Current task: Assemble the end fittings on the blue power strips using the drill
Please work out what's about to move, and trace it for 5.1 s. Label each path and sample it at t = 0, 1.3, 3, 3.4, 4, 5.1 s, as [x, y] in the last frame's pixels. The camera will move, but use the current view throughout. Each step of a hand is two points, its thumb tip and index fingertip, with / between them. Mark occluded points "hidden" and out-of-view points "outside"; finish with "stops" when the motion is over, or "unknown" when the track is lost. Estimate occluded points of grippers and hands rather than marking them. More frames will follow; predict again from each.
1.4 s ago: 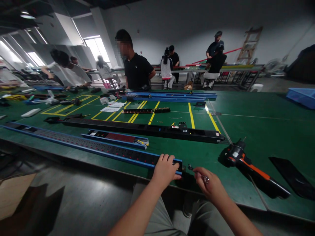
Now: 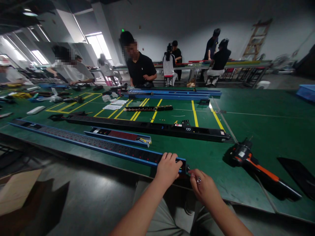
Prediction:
silver wrench: [194, 176] [192, 156] hidden hidden [198, 169] [188, 158]
left hand: [180, 171]/[180, 165] [187, 173]/[187, 170] [185, 172]/[187, 167] [185, 171]/[187, 167] [184, 173]/[186, 169] [185, 171]/[187, 165]
right hand: [192, 174]/[189, 174] [195, 146]/[193, 151] unknown

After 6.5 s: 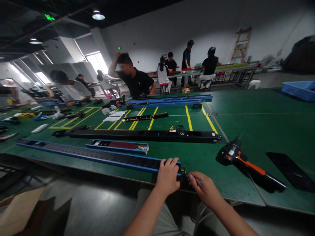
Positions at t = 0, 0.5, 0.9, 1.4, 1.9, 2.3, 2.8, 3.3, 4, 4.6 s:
long blue power strip: [90, 154] [90, 154] [95, 156] [96, 156] [94, 156] [89, 154] [91, 148] [97, 144] [91, 143] [96, 142]
short blue power strip: [119, 146] [119, 146] [119, 146] [119, 146] [120, 144] [122, 138] [146, 155] [141, 176] [140, 160] [139, 159]
silver wrench: [193, 178] hidden hidden hidden hidden hidden [206, 157] stops
left hand: [182, 178]/[181, 169] [183, 178]/[181, 169] [180, 179]/[179, 169] [163, 161]/[165, 158] [131, 153]/[139, 144] [131, 144]/[137, 132] [143, 158]/[153, 146] [152, 191]/[165, 173] [158, 172]/[165, 156] [160, 166]/[160, 152]
right hand: [191, 178]/[188, 180] [191, 165]/[188, 166] [187, 169]/[183, 172] [185, 175]/[181, 171] [176, 177]/[177, 161] [169, 173]/[174, 163] [163, 156]/[170, 149] [159, 148]/[166, 141] [166, 148]/[170, 140] [165, 145]/[170, 141]

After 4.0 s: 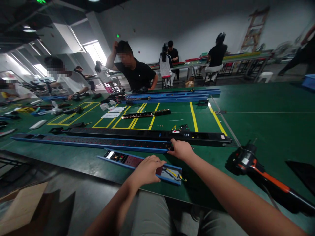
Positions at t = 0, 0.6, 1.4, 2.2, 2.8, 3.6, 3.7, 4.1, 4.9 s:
left hand: [160, 180]/[167, 162] [161, 174]/[162, 157] [125, 145]/[120, 148] [174, 172]/[176, 169] [173, 168]/[175, 170] stops
right hand: [169, 152]/[173, 143] [168, 149]/[173, 144] [207, 178]/[202, 169] [206, 177]/[203, 170] [182, 171]/[179, 173] [181, 169]/[178, 168] [181, 171]/[177, 166] [182, 171]/[182, 170] [182, 170]/[178, 172]

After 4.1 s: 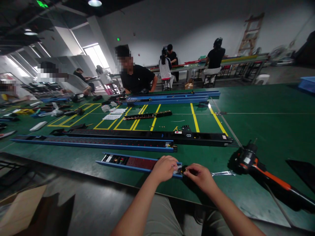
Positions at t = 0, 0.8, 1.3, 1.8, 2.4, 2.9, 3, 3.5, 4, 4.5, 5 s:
right hand: [185, 171]/[185, 171] [185, 170]/[181, 173] [185, 170]/[184, 168] [186, 170]/[184, 170] [185, 172]/[181, 173] [182, 172]/[183, 174] [181, 172]/[182, 173] [180, 166]/[183, 170] [181, 168]/[180, 168] [186, 170]/[183, 171] [184, 164]/[185, 168]

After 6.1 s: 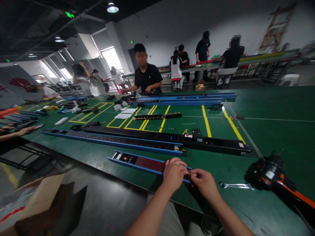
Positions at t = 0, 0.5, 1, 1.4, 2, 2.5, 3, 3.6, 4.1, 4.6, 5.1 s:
left hand: [187, 170]/[189, 173] [186, 169]/[189, 173] [187, 170]/[190, 172] [184, 167]/[187, 169] [184, 166]/[187, 168] [184, 167]/[187, 168] [183, 166]/[186, 168] [183, 169]/[187, 170] [182, 172]/[186, 170] [177, 175]/[186, 165] [183, 191]/[180, 163]
right hand: [189, 174]/[189, 175] [189, 173]/[190, 178] [194, 179]/[192, 182] [190, 176]/[188, 179] [194, 175]/[190, 176] [188, 175]/[192, 172] [186, 175]/[192, 174] [191, 176]/[192, 178] [191, 178]/[192, 179] [197, 171]/[194, 172] [198, 169]/[193, 166]

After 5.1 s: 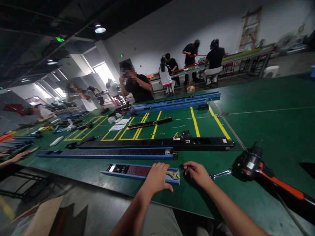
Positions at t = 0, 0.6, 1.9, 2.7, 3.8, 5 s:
short blue power strip: [140, 172] [148, 178] [146, 180] stops
left hand: [174, 194]/[171, 167] [182, 210]/[177, 181] [186, 205]/[179, 175] [187, 204]/[179, 175] [188, 203]/[179, 177] [184, 187]/[186, 184]
right hand: [187, 170]/[183, 167] [191, 207]/[183, 194] [195, 192]/[191, 191] [193, 194]/[192, 194] [192, 192]/[193, 195] [211, 194]/[207, 195]

